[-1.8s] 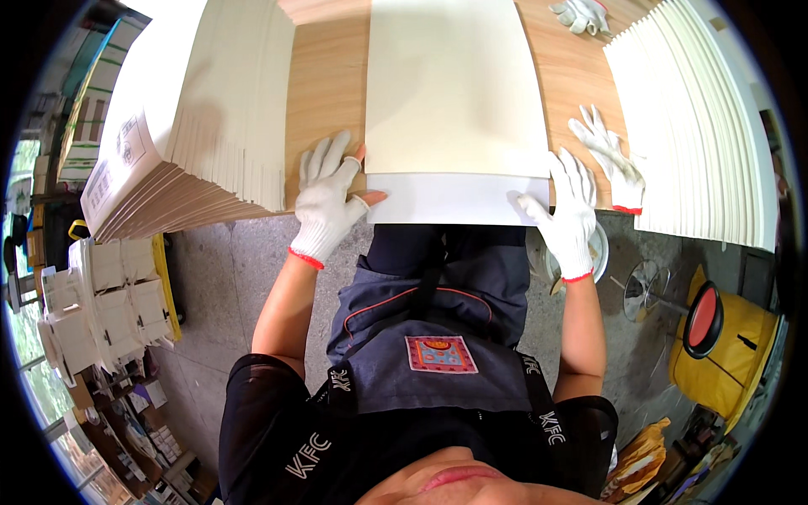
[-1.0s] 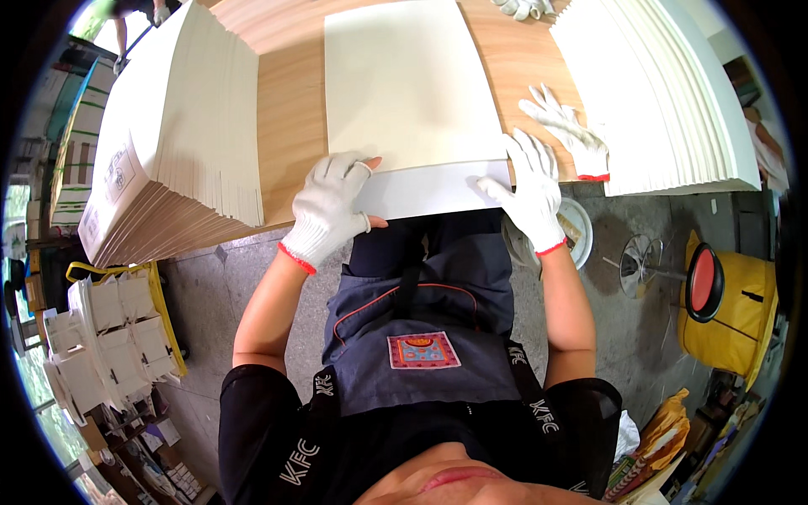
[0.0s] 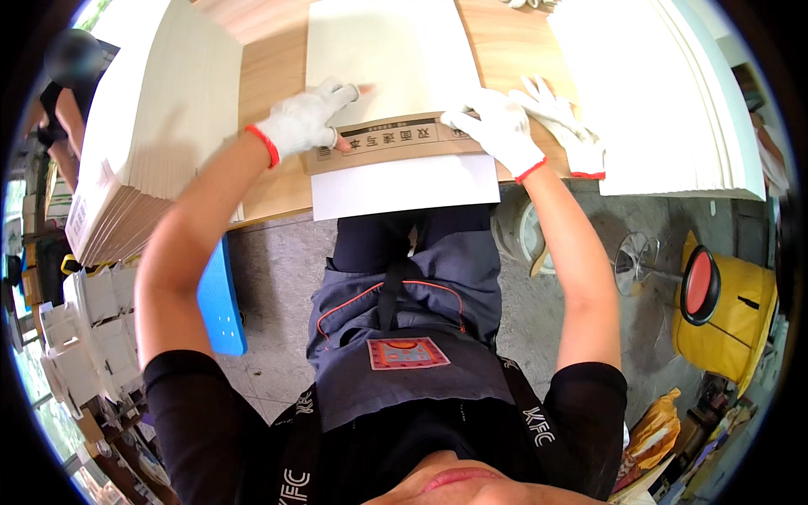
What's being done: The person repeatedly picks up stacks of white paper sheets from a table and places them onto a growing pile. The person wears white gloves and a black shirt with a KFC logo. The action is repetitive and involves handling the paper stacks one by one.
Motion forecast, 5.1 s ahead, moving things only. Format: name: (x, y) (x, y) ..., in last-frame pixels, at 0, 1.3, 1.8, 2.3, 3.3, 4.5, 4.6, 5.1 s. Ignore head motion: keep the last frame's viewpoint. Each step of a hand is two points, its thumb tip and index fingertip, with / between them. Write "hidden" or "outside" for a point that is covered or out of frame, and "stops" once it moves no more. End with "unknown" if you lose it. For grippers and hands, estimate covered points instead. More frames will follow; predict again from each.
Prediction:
white paper pad with brown label: (391, 71) (400, 69) (388, 63) (392, 60) (135, 68) (112, 90) stops
white paper pad with brown label: (722, 88) (722, 88) (722, 88) (722, 88) (722, 88) (722, 88) (722, 88) (732, 108)
loose white glove with red cuff: (564, 126) (290, 177) (540, 123) (561, 135) stops
left hand: (343, 146)/(351, 109) (358, 123)/(443, 133) (382, 131)/(421, 132) (319, 155)/(331, 151) (60, 229)/(62, 195) (391, 173)/(446, 134) (540, 144)/(610, 104) (682, 109)/(705, 118)
right hand: (444, 120)/(460, 118) (322, 164)/(323, 156) (569, 105)/(541, 83) (485, 154)/(480, 131) outside (353, 168)/(351, 117) (354, 182)/(355, 124) (462, 255)/(471, 204)

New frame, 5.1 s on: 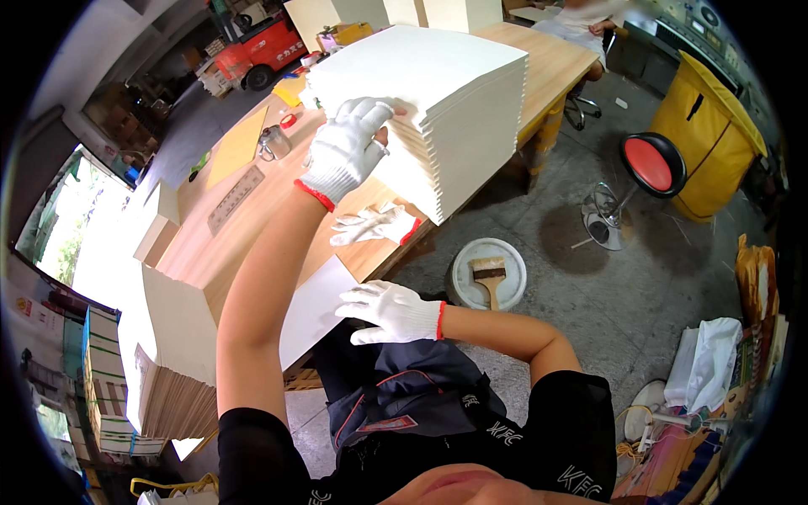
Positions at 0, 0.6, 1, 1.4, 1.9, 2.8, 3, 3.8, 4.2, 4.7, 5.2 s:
white paper pad with brown label: (417, 69) (416, 58) (390, 57) (281, 219) (288, 268) stops
left hand: (377, 135)/(395, 114) (388, 61)/(397, 73) (337, 85)/(355, 83) (238, 281)/(238, 270) (270, 336)/(250, 331) (293, 359)/(269, 344) (293, 359)/(270, 345) (293, 361)/(270, 347) (294, 358)/(270, 343) (293, 359)/(270, 347) (293, 358)/(268, 339)
right hand: (357, 341)/(341, 310) (471, 121)/(442, 96) (497, 98)/(488, 73) (350, 189)/(347, 218) (340, 258)/(351, 246) (358, 289)/(353, 255) stops

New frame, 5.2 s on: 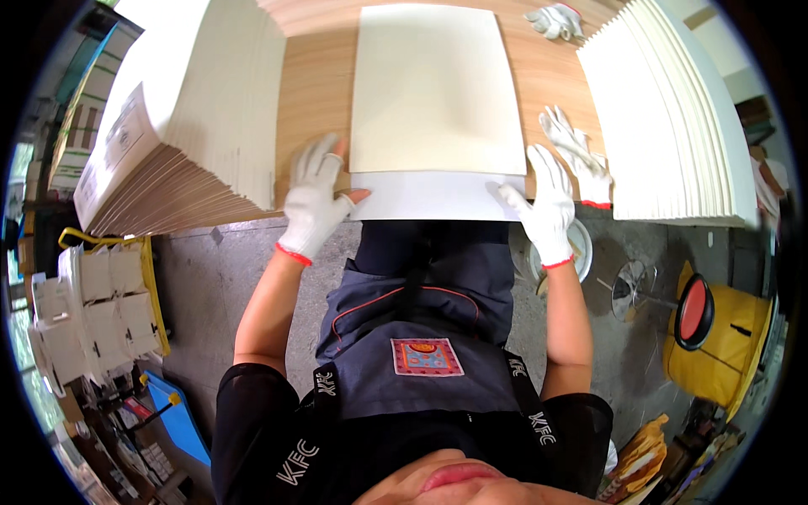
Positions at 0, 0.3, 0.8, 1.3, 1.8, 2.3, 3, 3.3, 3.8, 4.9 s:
white paper pad with brown label: (434, 86) (433, 84) (431, 78) (432, 78) (437, 80) (440, 78) (436, 82) (434, 81) (432, 80) (444, 73)
loose white glove with red cuff: (579, 158) (579, 158) (579, 158) (579, 158) (579, 158) (592, 169) (336, 179) (332, 177) (564, 136) (589, 159)
left hand: (365, 198)/(351, 155) (388, 220)/(396, 165) (395, 201)/(410, 161) (400, 151)/(393, 139) (382, 158)/(384, 127) (386, 148)/(464, 159) (402, 137)/(474, 159) (394, 139)/(462, 154) (416, 163)/(465, 153) (348, 121)/(359, 122)
right hand: (503, 187)/(534, 151) (510, 189)/(535, 152) (496, 160)/(503, 156) (498, 155)/(505, 142) (483, 144)/(503, 146) (539, 142)/(540, 126) (360, 172)/(359, 161) (364, 173)/(367, 163) (561, 153)/(561, 126) (499, 80)/(492, 93)

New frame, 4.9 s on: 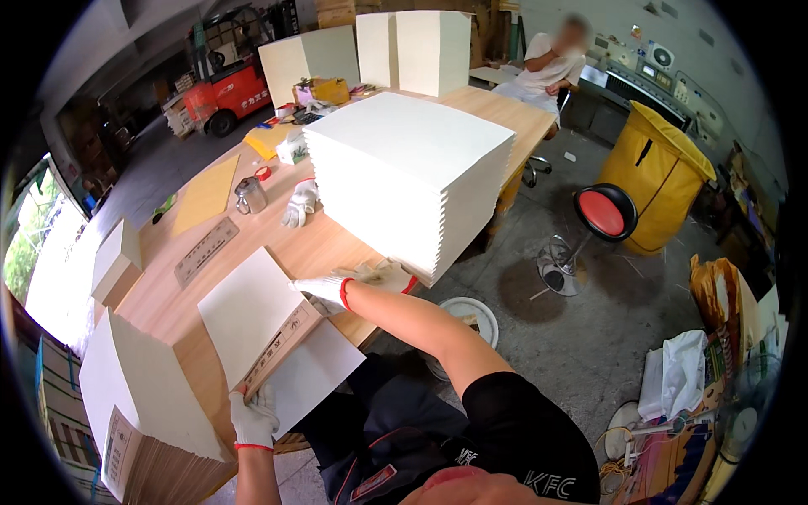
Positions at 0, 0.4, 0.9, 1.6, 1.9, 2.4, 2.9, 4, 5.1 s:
white paper pad with brown label: (259, 316) (230, 314) (75, 385) (108, 402) (101, 394) stops
white paper pad with brown label: (410, 134) (410, 134) (410, 134) (410, 134) (410, 134) (410, 134) (408, 135) (399, 128) (265, 327)
left hand: (237, 384)/(244, 381) (229, 412)/(222, 399) unknown
right hand: (291, 289)/(295, 301) (306, 288)/(299, 282) (107, 350)/(110, 345) (130, 366)/(142, 363) (171, 400)/(173, 387) (321, 392)/(327, 389) (395, 368)/(393, 365) (485, 174)/(470, 146) (323, 314)/(332, 310)

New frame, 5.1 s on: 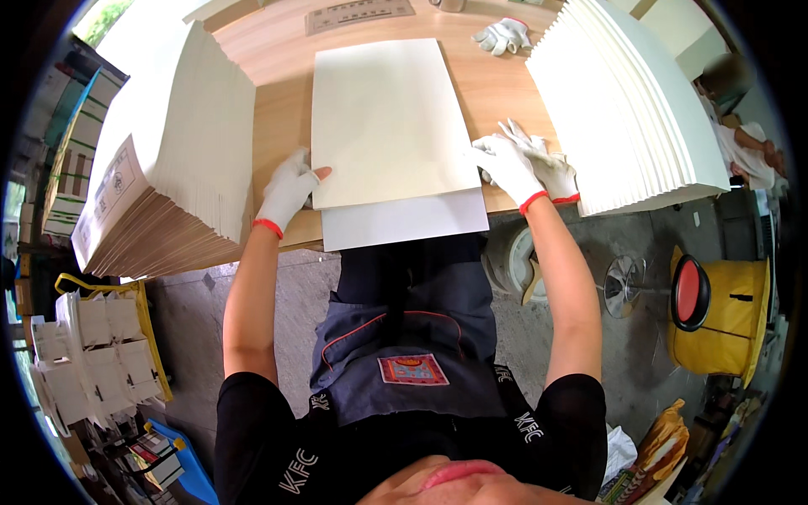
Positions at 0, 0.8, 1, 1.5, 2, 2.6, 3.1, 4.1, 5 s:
loose white glove with red cuff: (545, 164) (545, 164) (545, 164) (545, 164) (545, 164) (545, 164) (545, 164) (545, 164) (498, 153)
left hand: (327, 176)/(310, 162) (335, 228)/(311, 195) (336, 228)/(313, 196) (336, 228)/(312, 198) (337, 227)/(312, 192) (334, 225)/(309, 190) (336, 230)/(314, 190) (349, 181)/(328, 177) (348, 179)/(414, 170)
right hand: (467, 152)/(475, 155) (457, 204)/(484, 160) (458, 203)/(484, 160) (456, 203)/(484, 159) (456, 203)/(485, 159) (455, 202)/(484, 158) (454, 202)/(483, 157) (431, 165)/(452, 161) (512, 168)/(507, 151)

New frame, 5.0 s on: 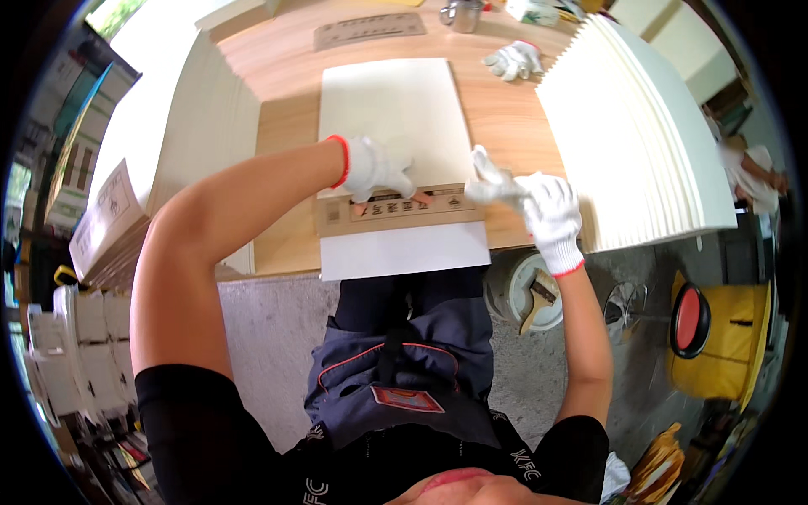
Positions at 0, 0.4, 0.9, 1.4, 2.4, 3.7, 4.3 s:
white paper pad with brown label: (394, 139) (381, 138) (383, 137) (401, 140) (397, 129) (119, 151) (78, 147)
loose white glove with red cuff: (508, 189) (312, 247) (297, 250) (505, 204) (536, 187) stops
left hand: (353, 206)/(421, 201) (399, 221)/(418, 190) (375, 211)/(426, 205) (358, 207)/(429, 209) (344, 192)/(353, 193) (93, 236)/(96, 229) (142, 284)/(90, 292)
right hand: (521, 203)/(516, 186) (343, 238)/(329, 223) (326, 234)/(315, 221) (522, 211)/(517, 199) (475, 190)/(469, 174) (178, 97)/(216, 93) (271, 210)/(287, 195)

